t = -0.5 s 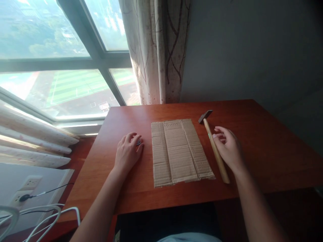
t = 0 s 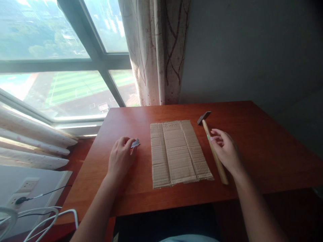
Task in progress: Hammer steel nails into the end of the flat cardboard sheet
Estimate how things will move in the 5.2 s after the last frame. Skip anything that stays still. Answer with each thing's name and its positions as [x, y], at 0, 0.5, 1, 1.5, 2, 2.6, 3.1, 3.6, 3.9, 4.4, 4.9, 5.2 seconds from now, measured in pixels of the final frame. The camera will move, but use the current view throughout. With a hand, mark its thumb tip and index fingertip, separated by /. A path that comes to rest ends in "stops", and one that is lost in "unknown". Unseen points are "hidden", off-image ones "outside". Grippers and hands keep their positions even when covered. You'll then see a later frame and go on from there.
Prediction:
flat brown cardboard sheet: [178, 151] [178, 151] [178, 151] [178, 153] [182, 157] [181, 160] [183, 162] [185, 165] [185, 165] [184, 166] [179, 166] [179, 165]
small steel nail: hidden hidden [137, 145] [167, 123] [162, 120] [165, 124] [165, 124] [168, 126] [168, 126] [169, 128] [165, 128] [166, 127]
left hand: [136, 146]/[135, 142] [135, 147]/[134, 148] [137, 145]/[137, 148] [167, 123]/[166, 122] [161, 119]/[160, 120] [163, 125]/[161, 126] [165, 125]/[163, 125] [168, 127]/[166, 127] [168, 126]/[166, 126] [169, 127]/[167, 127] [165, 127]/[164, 127] [165, 127]/[163, 127]
right hand: [212, 138]/[211, 131] [208, 138]/[209, 131] [199, 136]/[197, 133] [190, 138]/[189, 133] [195, 137]/[189, 132] [193, 143]/[193, 136] [196, 142]/[194, 137] [197, 145]/[198, 139] [198, 145]/[199, 138] [198, 147]/[199, 141] [194, 146]/[194, 139] [189, 143]/[188, 131]

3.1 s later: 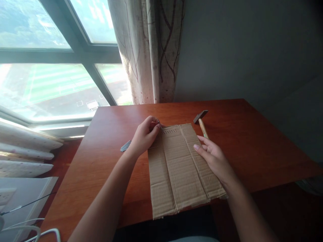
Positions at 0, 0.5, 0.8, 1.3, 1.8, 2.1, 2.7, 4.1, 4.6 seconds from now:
flat brown cardboard sheet: [182, 166] [183, 168] [183, 168] [182, 170] [177, 170] [177, 169] [177, 169] stops
small steel nail: [161, 125] [164, 127] [164, 128] [166, 130] [161, 129] [162, 129] [162, 129] [154, 123] [174, 130]
left hand: [161, 126]/[159, 126] [164, 128]/[162, 129] [164, 128]/[162, 128] [166, 128]/[163, 128] [162, 129]/[160, 128] [161, 128]/[159, 128] [161, 129]/[159, 128] [154, 121]/[149, 122] [172, 131]/[172, 131]
right hand: [195, 144]/[192, 138] [196, 147]/[196, 139] [197, 147]/[196, 139] [197, 149]/[197, 141] [193, 148]/[191, 140] [187, 145]/[186, 132] [181, 143]/[186, 130] [181, 141]/[184, 131] [180, 143]/[183, 130]

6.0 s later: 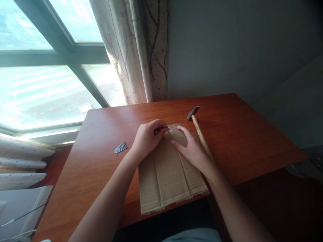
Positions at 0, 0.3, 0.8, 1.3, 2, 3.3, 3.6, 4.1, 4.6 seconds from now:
hammer with wooden handle: [201, 135] [201, 135] [201, 135] [201, 135] [201, 135] [200, 132] [202, 133] [200, 129] [201, 128]
right hand: [174, 141]/[176, 128] [174, 141]/[176, 128] [174, 140]/[176, 128] [174, 141]/[176, 128] [174, 140]/[176, 128] [193, 129]/[198, 124] [197, 130]/[199, 136] [200, 134]/[213, 142] [199, 133]/[214, 141]

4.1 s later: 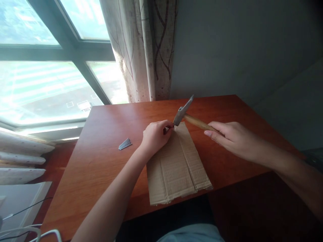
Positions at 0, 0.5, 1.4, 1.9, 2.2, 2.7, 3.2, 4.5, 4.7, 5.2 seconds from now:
hammer with wooden handle: [205, 126] [206, 125] [205, 127] [204, 127] [204, 129] [205, 129] [202, 131] [201, 134] [208, 132] [206, 146]
left hand: [169, 130]/[172, 129] [169, 130]/[172, 129] [169, 130]/[172, 129] [169, 130]/[172, 130] [170, 130]/[172, 130] [169, 130]/[172, 130] [169, 130]/[171, 131] [168, 133]/[171, 129] [162, 128]/[164, 124] [160, 128]/[157, 131]
right hand: [205, 131]/[217, 139] [204, 130]/[218, 138] [203, 132]/[217, 140] [202, 132]/[215, 141] [202, 134]/[214, 142] [202, 133]/[213, 142] [201, 136]/[211, 143] [200, 138]/[208, 145] [206, 136]/[214, 145] [195, 146]/[200, 148]

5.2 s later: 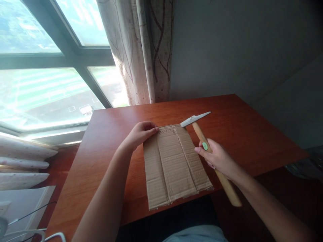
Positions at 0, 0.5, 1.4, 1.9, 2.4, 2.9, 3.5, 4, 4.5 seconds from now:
hammer with wooden handle: [206, 146] [205, 143] [210, 135] [231, 123] [242, 129] [237, 127] stops
small steel nail: hidden hidden hidden hidden [131, 144] [164, 126] [170, 125] stops
left hand: [161, 129]/[158, 132] [159, 126]/[156, 129] [142, 121]/[142, 122] [130, 147]/[129, 148] [129, 149]/[128, 152] [162, 127]/[161, 125] [169, 125]/[169, 125] stops
right hand: [196, 147]/[201, 149] [194, 145]/[199, 145] [204, 134]/[205, 140] [220, 123]/[215, 128] [228, 127]/[223, 130] [223, 125]/[217, 128] stops

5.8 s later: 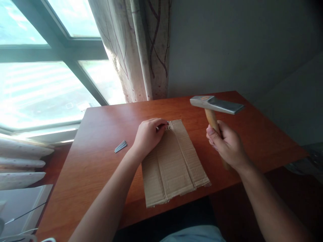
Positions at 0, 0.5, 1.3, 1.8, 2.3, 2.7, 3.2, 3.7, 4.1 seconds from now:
hammer with wooden handle: [216, 128] [198, 120] [196, 124] [196, 124] [194, 123] [194, 126] [191, 127] [215, 109] [226, 108]
left hand: [163, 127]/[167, 127] [164, 127]/[168, 128] [164, 127]/[167, 128] [163, 136]/[162, 128] stops
right hand: [207, 130]/[211, 137] [193, 124]/[209, 131] [191, 128]/[203, 136] [191, 128]/[203, 136] [189, 127]/[205, 135] [189, 130]/[201, 137] [189, 131]/[199, 139] [204, 113]/[210, 123] [215, 101]/[219, 120]

